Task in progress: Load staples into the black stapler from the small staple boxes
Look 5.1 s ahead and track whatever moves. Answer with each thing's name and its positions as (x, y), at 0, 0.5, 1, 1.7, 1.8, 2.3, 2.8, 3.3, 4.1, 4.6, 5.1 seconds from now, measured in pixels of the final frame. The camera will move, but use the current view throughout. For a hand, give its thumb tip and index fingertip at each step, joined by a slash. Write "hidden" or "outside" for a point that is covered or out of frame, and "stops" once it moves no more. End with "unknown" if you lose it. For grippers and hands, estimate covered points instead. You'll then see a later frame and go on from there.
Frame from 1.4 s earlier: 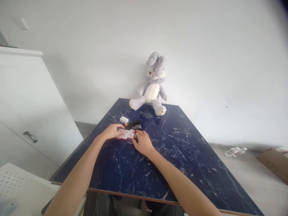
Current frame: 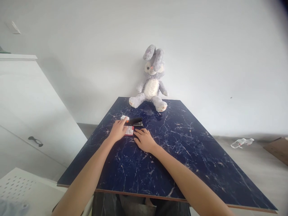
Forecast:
black stapler with orange button: (135, 122) (136, 124) (135, 124) (135, 123) (136, 123) (134, 123) (134, 122) (128, 123) stops
red and white staple box: hidden hidden (105, 127) (107, 128) (107, 128) (107, 128) (107, 128) (107, 128) (107, 128) (119, 127) (127, 133)
red and white staple box: (129, 130) (130, 130) hidden hidden hidden hidden (119, 127) (121, 128) (121, 127) (123, 126) (146, 142)
left hand: (126, 126)/(128, 118) (133, 132)/(131, 120) (124, 129)/(127, 120) (124, 126)/(128, 120) (125, 126)/(127, 119) (126, 127)/(126, 117) (115, 123)/(113, 120) (119, 126)/(118, 123) (111, 124)/(112, 124) (124, 129)/(122, 126) (127, 133)/(123, 126)
right hand: (135, 138)/(133, 133) (142, 128)/(143, 120) (143, 126)/(142, 124) (144, 125)/(143, 122) (144, 124)/(144, 122) (143, 128)/(143, 119) (142, 127)/(144, 119) (131, 123)/(130, 117) (168, 120)/(169, 116) (172, 122)/(171, 118) (171, 123)/(169, 121)

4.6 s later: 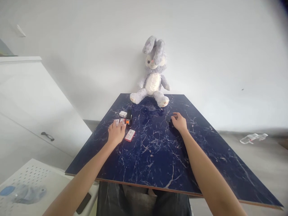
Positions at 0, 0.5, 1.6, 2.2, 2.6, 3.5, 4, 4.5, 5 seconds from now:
black stapler with orange button: (129, 118) (129, 118) (129, 118) (155, 129) (155, 130) (139, 130) stops
small white staple box: (123, 114) (123, 114) (140, 117) (142, 126) (143, 126) (140, 121) (140, 121) (140, 121) (139, 124)
red and white staple box: (117, 122) (125, 128) (135, 141) (135, 141) (135, 141) (135, 141) (135, 141) (135, 141) (134, 144)
red and white staple box: (122, 121) (143, 137) (143, 137) (143, 137) (143, 137) (143, 134) (147, 133) stops
left hand: (125, 125)/(123, 122) (128, 129)/(124, 122) (145, 119)/(147, 119) (140, 129)/(144, 122) (140, 130)/(144, 123) (144, 134)/(144, 121) (142, 127)/(147, 121) (141, 126)/(145, 121) (137, 123)/(143, 120)
right hand: (173, 117)/(173, 114) (172, 118)/(170, 116) (169, 117)/(168, 117) (159, 129)/(156, 119) (157, 131)/(159, 128) (151, 135)/(150, 129) (154, 137)/(152, 130) (155, 139)/(153, 133) (140, 145)/(135, 143)

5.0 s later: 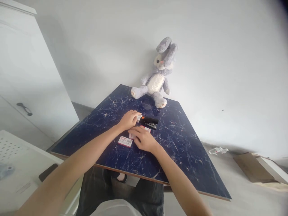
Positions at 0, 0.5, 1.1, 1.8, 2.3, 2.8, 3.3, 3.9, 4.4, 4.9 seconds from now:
red and white staple box: (125, 142) (125, 142) (150, 121) (144, 127) (151, 122) (149, 122) (142, 116) (143, 117) (145, 116) (147, 122)
red and white staple box: (132, 135) (139, 131) (141, 133) stops
left hand: (137, 116)/(142, 115) (139, 118)/(144, 118) (140, 115)/(144, 115) (147, 120)/(146, 120) (147, 123)/(150, 118) (146, 120)/(147, 118) (138, 113)/(140, 111) (140, 114)/(141, 112) (141, 114)/(142, 111) (147, 123)/(149, 115)
right hand: (137, 138)/(132, 135) (144, 133)/(142, 131) (154, 123)/(151, 122) (149, 128)/(149, 121) (151, 124)/(153, 118) (155, 122)/(154, 118) (157, 122)/(155, 121) (154, 122)/(153, 123) (162, 118)/(160, 122) (152, 125)/(149, 121)

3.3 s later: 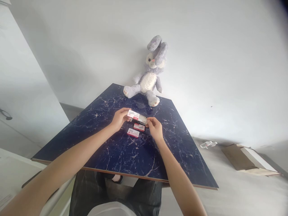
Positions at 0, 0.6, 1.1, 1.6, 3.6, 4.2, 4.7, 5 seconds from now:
red and white staple box: (134, 115) (135, 116) (137, 115) (139, 121) (140, 126) stops
left hand: (129, 113)/(131, 110) (131, 114)/(132, 112) (132, 113)/(133, 111) (138, 122)/(141, 114) (133, 121)/(138, 117) (133, 120)/(138, 118) (131, 120)/(137, 117) (133, 120)/(136, 121)
right hand: (149, 120)/(147, 119) (146, 121)/(145, 122) (153, 117)/(152, 121) (144, 124)/(141, 120) unknown

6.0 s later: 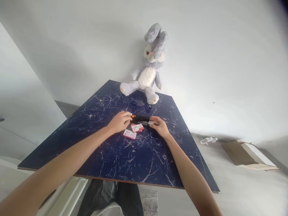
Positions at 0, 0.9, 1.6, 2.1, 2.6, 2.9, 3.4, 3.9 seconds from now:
black stapler with orange button: (141, 120) (141, 121) (141, 120) (140, 120) (140, 119) (144, 127) stops
red and white staple box: (137, 127) (137, 127) (137, 127) (137, 127) (138, 128) (149, 137) (153, 135) (149, 128)
red and white staple box: (130, 134) (130, 134) (130, 134) (130, 134) (130, 134) (130, 138) (130, 132) (128, 124)
red and white staple box: (140, 130) (140, 130) (140, 130) (140, 130) (140, 130) (144, 140) (148, 139) (146, 128)
left hand: (129, 120)/(133, 121) (129, 120)/(133, 122) (129, 120)/(133, 120) (132, 122)/(135, 116) (134, 124)/(136, 115) (137, 129)/(141, 124) (129, 140)/(134, 130) (131, 133)/(133, 120)
right hand: (150, 125)/(151, 118) (151, 126)/(150, 118) (154, 124)/(153, 120) (145, 131)/(149, 115) (146, 127)/(150, 115) (154, 122)/(151, 122) (147, 142)/(154, 139) (143, 133)/(150, 131)

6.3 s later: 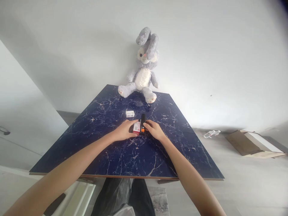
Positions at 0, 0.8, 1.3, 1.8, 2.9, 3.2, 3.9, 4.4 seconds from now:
small white staple box: (130, 113) (130, 113) (134, 115) (137, 119) stops
left hand: (138, 136)/(139, 120) (129, 116)/(128, 110) (137, 117)/(135, 109) (136, 116)/(137, 117) (137, 123)/(138, 113) (132, 137)/(136, 114) (122, 102)/(125, 106) (132, 113)/(130, 116)
right hand: (145, 123)/(143, 123) (145, 123)/(143, 123) (145, 123)/(143, 123) (144, 123)/(142, 123) (144, 123)/(142, 123) (144, 124)/(142, 122) (154, 110)/(153, 112) (150, 116)/(148, 118)

